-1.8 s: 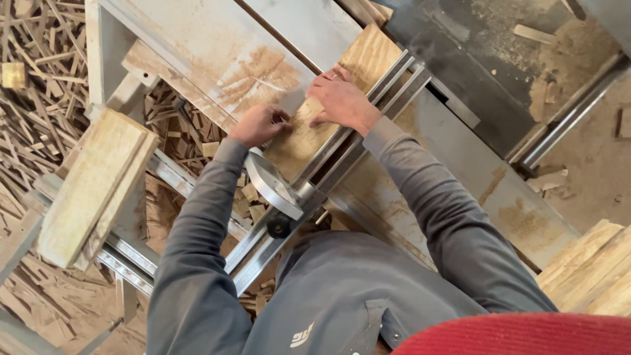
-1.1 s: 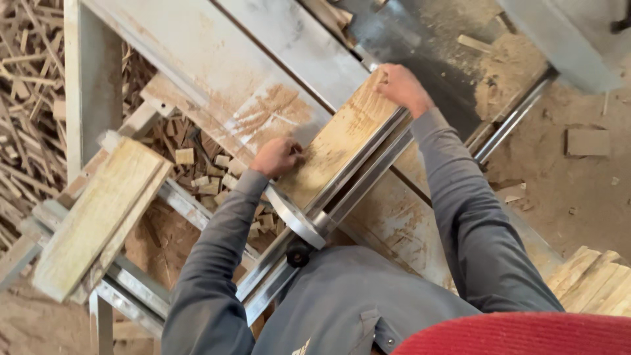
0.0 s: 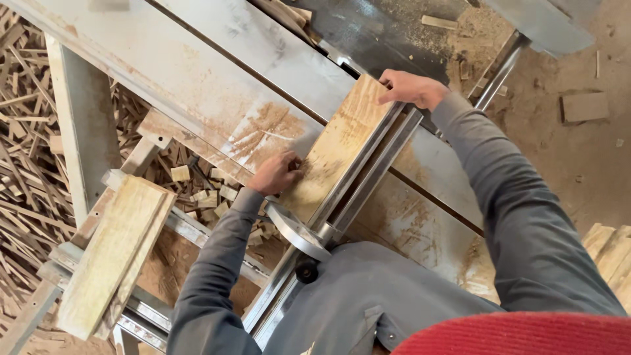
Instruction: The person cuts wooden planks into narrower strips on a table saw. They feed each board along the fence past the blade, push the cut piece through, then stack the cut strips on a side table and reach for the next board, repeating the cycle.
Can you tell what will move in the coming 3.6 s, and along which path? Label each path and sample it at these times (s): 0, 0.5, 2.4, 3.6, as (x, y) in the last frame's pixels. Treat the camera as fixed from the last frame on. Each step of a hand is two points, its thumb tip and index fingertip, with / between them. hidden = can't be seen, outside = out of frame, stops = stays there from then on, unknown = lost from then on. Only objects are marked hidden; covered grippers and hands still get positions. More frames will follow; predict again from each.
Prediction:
wide wooden plank: (337, 148) (400, 70) (339, 157) (327, 153)
sliding saw table with crosscut fence: (363, 177) (364, 184) (364, 184) (349, 186)
left hand: (300, 174)/(296, 164) (311, 107)/(320, 108) (321, 168)/(309, 150) (311, 160)/(293, 144)
right hand: (374, 104)/(374, 87) (422, 79)/(474, 40) (362, 133)/(377, 100) (320, 204)/(318, 198)

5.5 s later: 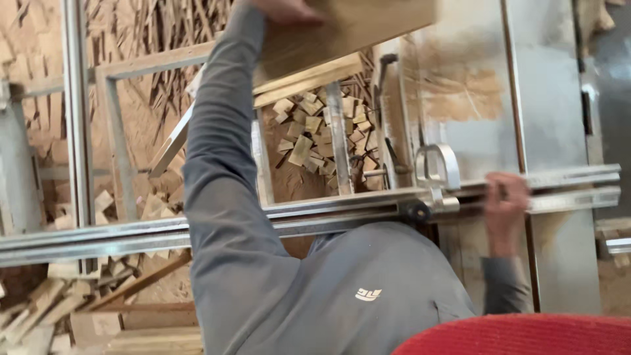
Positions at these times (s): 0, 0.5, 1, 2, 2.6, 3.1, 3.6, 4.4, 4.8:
wide wooden plank: hidden (308, 55) (289, 81) (307, 88) (164, 217) outside outside outside outside
small stack of cut planks: (311, 81) (311, 81) (298, 98) (311, 101) (161, 234) outside outside outside outside
sliding saw table with crosscut fence: (513, 192) (82, 320) stops
right hand: (492, 174)/(493, 176) (372, 32)/(378, 17) (356, 99)/(349, 50) (330, 111)/(300, 79) (169, 252)/(172, 233) outside outside outside outside

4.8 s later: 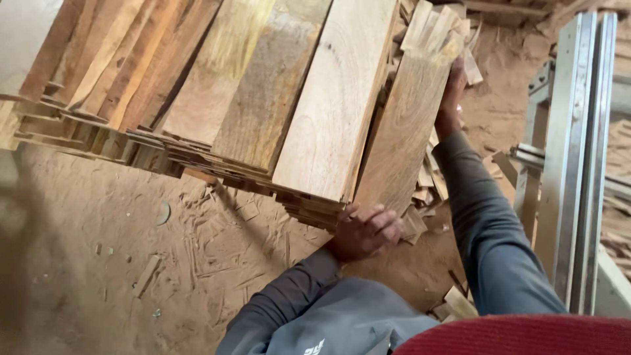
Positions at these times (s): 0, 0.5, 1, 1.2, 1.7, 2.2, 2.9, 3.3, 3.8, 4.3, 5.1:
small stack of cut planks: (406, 128) (409, 128) (401, 144) (401, 144) (401, 144) hidden hidden hidden hidden hidden hidden
left hand: (400, 230)/(398, 224) (399, 225)/(396, 219) (369, 243)/(338, 218) (360, 204)/(331, 179) outside outside outside outside outside outside outside
right hand: (462, 51)/(437, 43) (445, 60)/(420, 37) (461, 133)/(450, 121) (449, 216)/(435, 210) (434, 347)/(433, 342) outside outside outside outside outside outside

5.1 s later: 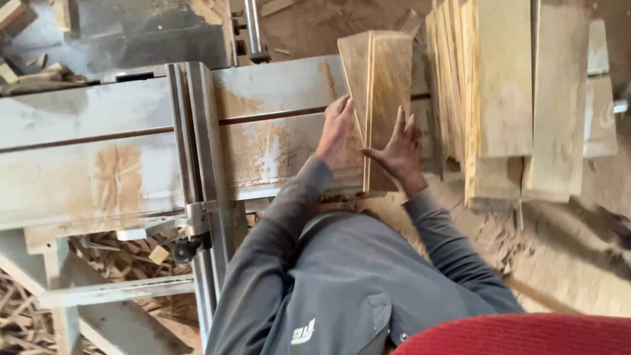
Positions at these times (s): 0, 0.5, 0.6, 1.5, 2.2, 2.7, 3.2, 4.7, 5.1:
bunch of yellowish planks: (386, 104) (385, 106) (386, 115) (269, 142) (198, 162) (140, 142) (34, 115) (98, 152) (72, 151)
left hand: (351, 96)/(352, 102) (313, 152)/(318, 149) (319, 153)/(323, 152) (296, 138)/(293, 122) (257, 118)/(265, 113) (242, 82)/(181, 35) (130, 132)/(107, 88) (197, 170)/(173, 154) (199, 175)/(178, 164)
right hand: (365, 151)/(406, 109) (367, 135)/(401, 92) (368, 133)/(399, 91) (317, 167)/(324, 100) (322, 126)/(307, 110) (228, 69)/(210, 39) (136, 62)/(144, 16) (200, 66)/(204, 59) (193, 76)/(186, 61)

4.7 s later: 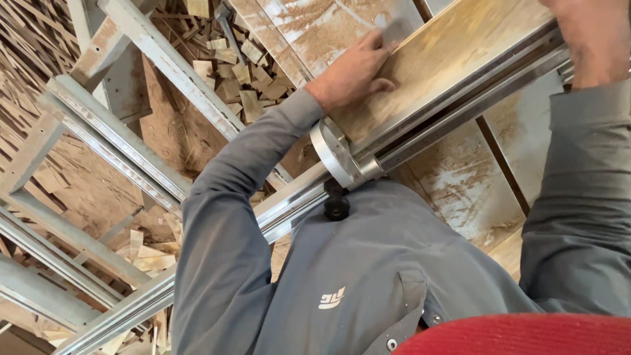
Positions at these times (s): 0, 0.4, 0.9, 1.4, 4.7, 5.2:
bunch of yellowish planks: (439, 64) (449, 62) (459, 59) (450, 101) (450, 101) (477, 89)
metal flip stop with black knob: (335, 156) (335, 156) (335, 156) (334, 149) (342, 172) (342, 172)
left hand: (394, 93)/(397, 43) (388, 99)/(386, 56) (381, 95)/(381, 50) (318, 83)/(334, 68) (302, 87)/(302, 60) (384, 55)/(376, 34)
right hand: (546, 4)/outside (532, 12)/outside (521, 177)/(536, 172) (441, 287)/(422, 266) (506, 35)/(552, 0) (378, 125)/(383, 120)

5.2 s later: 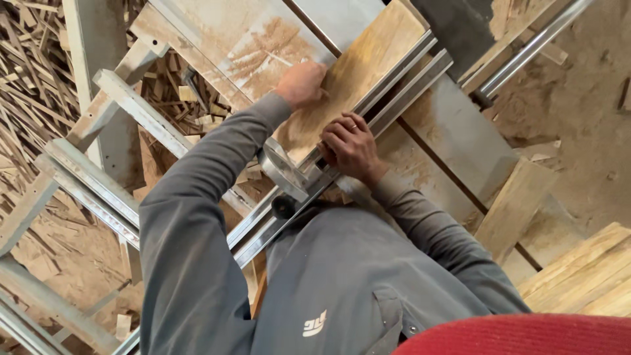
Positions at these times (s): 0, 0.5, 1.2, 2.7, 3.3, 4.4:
bunch of yellowish planks: (355, 81) (334, 71) (281, 46) (360, 62) (352, 61) (305, 42)
sliding saw table with crosscut fence: (380, 113) (364, 110) (337, 93) (377, 98) (371, 106) (356, 94)
left hand: (325, 97)/(316, 83) (320, 94)/(310, 81) (301, 78)/(291, 63) (322, 79)/(320, 58) (337, 56)/(337, 53) (297, 95)/(302, 47)
right hand: (318, 141)/(321, 136) (315, 133)/(314, 130) (291, 117)/(288, 111) (324, 128)/(321, 123) (343, 107)/(359, 87) (389, 5)/outside

